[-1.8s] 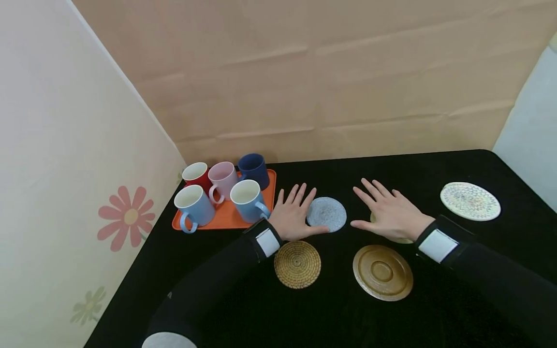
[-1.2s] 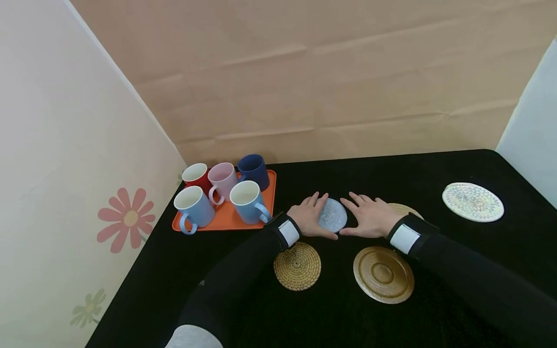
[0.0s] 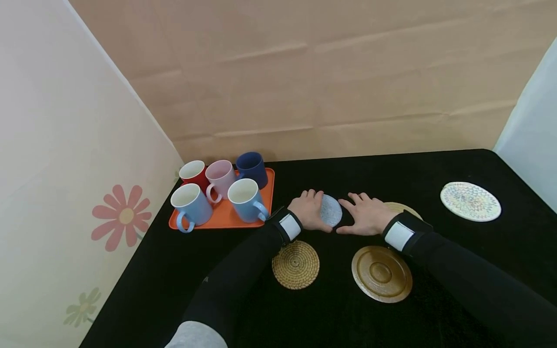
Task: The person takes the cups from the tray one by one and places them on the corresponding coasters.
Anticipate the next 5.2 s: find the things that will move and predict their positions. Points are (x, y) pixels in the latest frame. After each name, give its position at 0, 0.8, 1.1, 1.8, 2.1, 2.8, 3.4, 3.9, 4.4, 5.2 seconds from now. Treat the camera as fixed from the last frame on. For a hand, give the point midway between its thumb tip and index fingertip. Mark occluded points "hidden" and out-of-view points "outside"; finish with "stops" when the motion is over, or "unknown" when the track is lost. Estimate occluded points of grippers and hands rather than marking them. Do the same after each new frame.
light blue round coaster: (324, 211) (314, 200) stops
pale yellow woven coaster: (395, 218) (395, 218) (395, 218) (395, 218) (395, 218) (395, 218) (395, 220) (393, 219) (391, 216) (377, 206)
left hand: (332, 211) (323, 198) (322, 195) (329, 200) (344, 208) (379, 217) unknown

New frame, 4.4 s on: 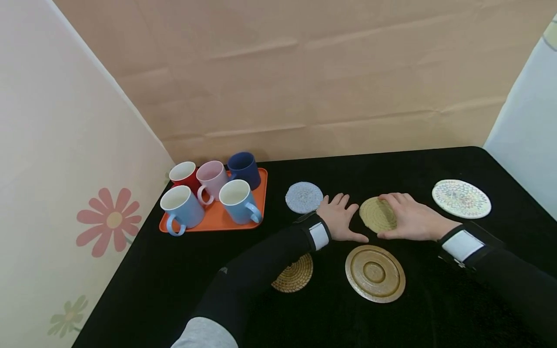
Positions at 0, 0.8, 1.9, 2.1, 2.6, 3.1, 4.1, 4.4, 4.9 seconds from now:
pale yellow woven coaster: (384, 216) (371, 206) (360, 198) (358, 196) stops
left hand: (369, 222) (324, 212) (317, 212) unknown
right hand: (384, 217) (372, 208) (361, 198) (359, 196) (357, 193) (357, 193) (411, 195) (441, 186) (462, 190)

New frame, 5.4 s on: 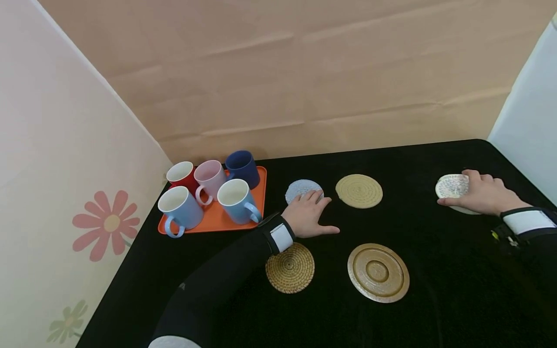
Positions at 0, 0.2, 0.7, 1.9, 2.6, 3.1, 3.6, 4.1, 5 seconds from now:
white speckled coaster: (465, 194) (464, 194) (463, 193) (435, 190) (420, 189) stops
left hand: (340, 215) (338, 215) (334, 215) (325, 216) (324, 217) unknown
right hand: (465, 185) (464, 186) (463, 186) (435, 183) (419, 184) (417, 185) (392, 184) (361, 220) (329, 271)

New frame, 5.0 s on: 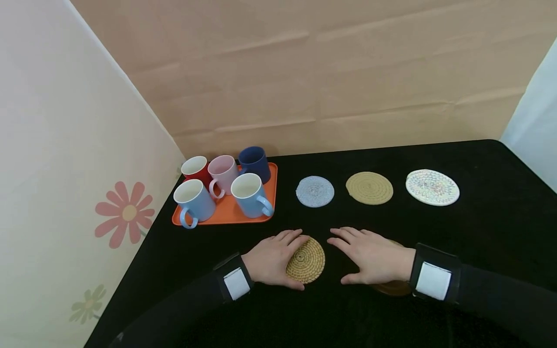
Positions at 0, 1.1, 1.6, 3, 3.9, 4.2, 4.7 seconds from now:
golden rattan coaster: (301, 260) (316, 253) (320, 250) (325, 246) stops
left hand: (312, 263) (327, 258) (331, 253) (335, 250) (369, 257) (375, 262) unknown
right hand: (340, 264) (351, 263) (356, 260) unknown

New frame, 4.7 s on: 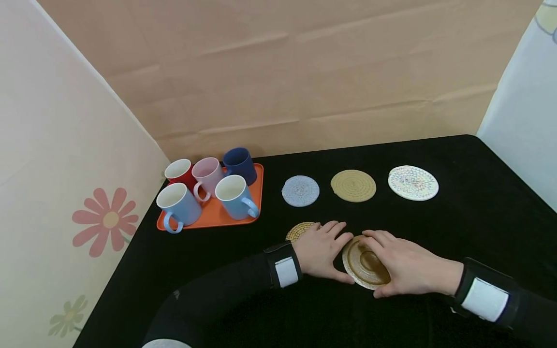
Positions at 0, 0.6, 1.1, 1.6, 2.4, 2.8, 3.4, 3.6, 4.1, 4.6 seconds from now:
round wooden coaster: (372, 263) (372, 260) (373, 251) (373, 243) (371, 236) stops
right hand: (371, 272) (372, 272) (374, 263) (375, 256) (373, 247) (372, 244) (370, 242) (367, 236) (354, 237) (349, 238)

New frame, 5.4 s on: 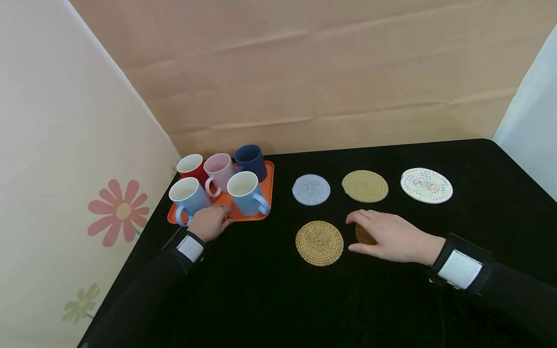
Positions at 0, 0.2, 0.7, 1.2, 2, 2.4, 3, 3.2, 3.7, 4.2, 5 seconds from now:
light blue mug: (245, 193) (245, 193) (245, 193) (245, 193) (246, 196) (248, 191) (275, 171) (289, 168) (315, 167) (310, 173) (309, 175)
right hand: (353, 237) (339, 233) (282, 209) (259, 204) (258, 208) (261, 203) (288, 186) (301, 183) (321, 182) (314, 189) (312, 191)

